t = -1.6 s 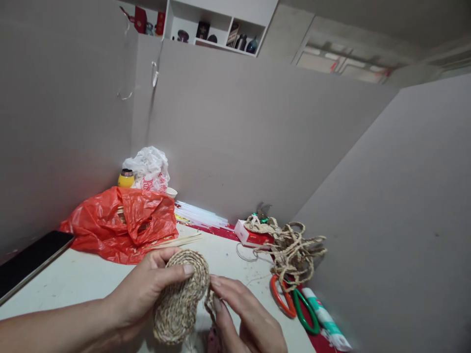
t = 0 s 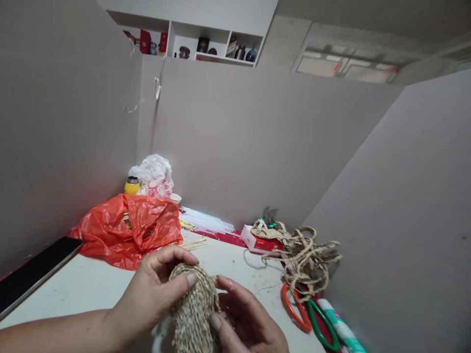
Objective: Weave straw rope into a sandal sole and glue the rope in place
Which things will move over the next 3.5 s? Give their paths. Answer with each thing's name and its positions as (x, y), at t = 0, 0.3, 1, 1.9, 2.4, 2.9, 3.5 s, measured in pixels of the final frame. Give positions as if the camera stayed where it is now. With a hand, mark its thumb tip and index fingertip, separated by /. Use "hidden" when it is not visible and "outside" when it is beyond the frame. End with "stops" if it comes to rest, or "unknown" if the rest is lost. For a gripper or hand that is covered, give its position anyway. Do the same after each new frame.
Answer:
woven straw sandal sole: (195, 310) (198, 305) (186, 294) (177, 272) (165, 242) (164, 243) (163, 245)
large orange and green scissors: (308, 312) (308, 312) (308, 312) (308, 312) (308, 312) (308, 312) (294, 303)
short piece of straw rope: hidden hidden hidden (212, 305) (197, 275) (191, 268) (185, 260)
left hand: (198, 278)/(194, 267) (199, 278)/(198, 241) (199, 279)/(204, 274) (190, 264)/(191, 259) (175, 240)/(175, 234) unknown

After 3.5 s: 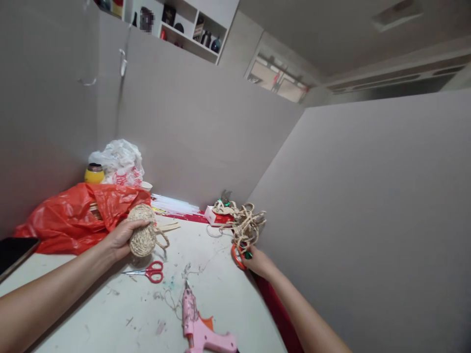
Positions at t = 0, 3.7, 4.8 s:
woven straw sandal sole: (142, 230) (155, 252) (157, 258)
short piece of straw rope: (163, 240) (166, 271) (170, 275)
left hand: (151, 225)/(152, 221) (166, 249)/(170, 244) (166, 253)/(175, 249)

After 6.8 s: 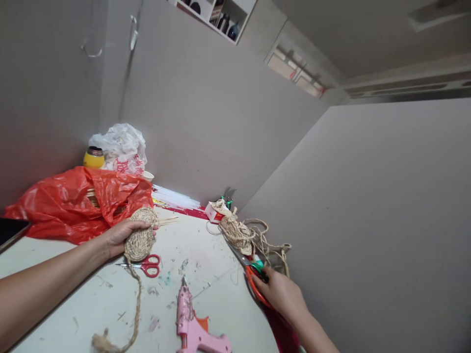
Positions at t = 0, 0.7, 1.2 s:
large orange and green scissors: (249, 267) (253, 279) (253, 279)
short piece of straw rope: (135, 319) (134, 327) (133, 329)
right hand: (253, 272)/(258, 274) (196, 297)/(192, 292) (149, 302)/(152, 299)

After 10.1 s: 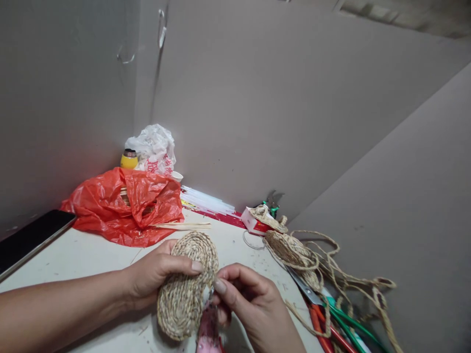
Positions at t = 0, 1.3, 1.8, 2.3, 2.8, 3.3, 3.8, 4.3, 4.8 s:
woven straw sandal sole: (187, 284) (187, 290) (183, 276) (195, 258) (197, 249) (199, 293) (232, 346) (247, 303) (232, 305)
left hand: (203, 271)/(211, 264) (200, 276)/(214, 278) (196, 259)/(203, 255) (199, 251)/(206, 240) (199, 256)/(203, 235) (222, 319)/(223, 295) outside/(255, 344) (233, 277)/(252, 303) (231, 278)/(243, 288)
right hand: (213, 280)/(216, 288) (207, 286)/(217, 302) unknown

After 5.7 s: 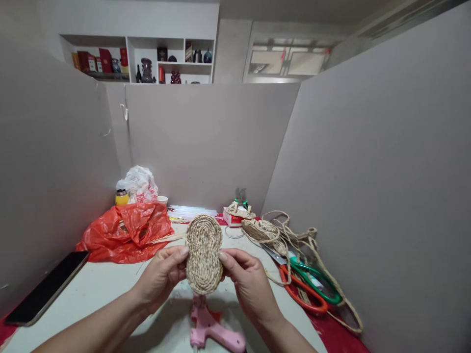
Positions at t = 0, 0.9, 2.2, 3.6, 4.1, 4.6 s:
woven straw sandal sole: (204, 254) (193, 262) (194, 261) (193, 263) (196, 262) (199, 269)
left hand: (191, 251)/(198, 257) (196, 260)/(204, 256) (202, 256)/(208, 262) (200, 257)/(204, 263) (201, 259)/(203, 259) (204, 266)/(206, 272)
right hand: (218, 254)/(215, 257) (209, 258)/(209, 259) (209, 260)/(210, 262) (207, 255)/(206, 261) (206, 261)/(208, 265) (205, 267)/(209, 278)

